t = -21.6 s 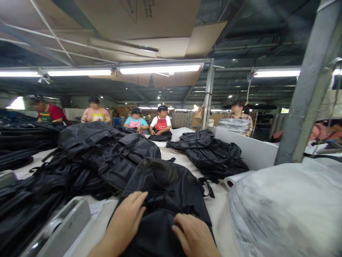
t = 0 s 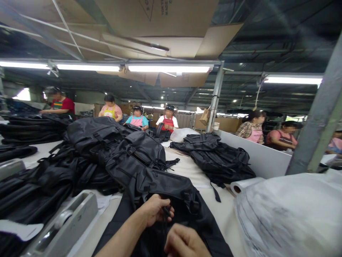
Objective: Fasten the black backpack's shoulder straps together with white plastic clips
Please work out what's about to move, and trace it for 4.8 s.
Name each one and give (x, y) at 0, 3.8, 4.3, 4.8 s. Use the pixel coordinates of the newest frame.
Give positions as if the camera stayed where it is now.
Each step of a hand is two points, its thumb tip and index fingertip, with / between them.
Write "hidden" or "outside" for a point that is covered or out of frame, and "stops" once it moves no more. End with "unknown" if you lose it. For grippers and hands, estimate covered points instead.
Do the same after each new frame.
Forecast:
black backpack: (165, 218) (169, 233) (168, 229) (166, 218)

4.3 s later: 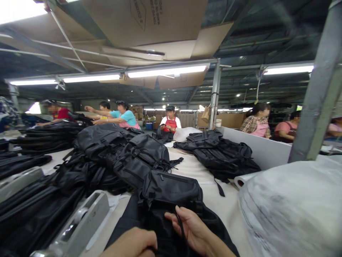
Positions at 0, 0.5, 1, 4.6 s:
black backpack: (171, 218) (169, 210) (168, 207) (168, 195)
left hand: (153, 246)/(156, 248) (170, 202)/(173, 207) (171, 205)/(172, 202) (146, 175)/(139, 189)
right hand: (173, 206)/(177, 210) (180, 218)/(177, 222) (171, 210)/(168, 209) (189, 180)/(190, 192)

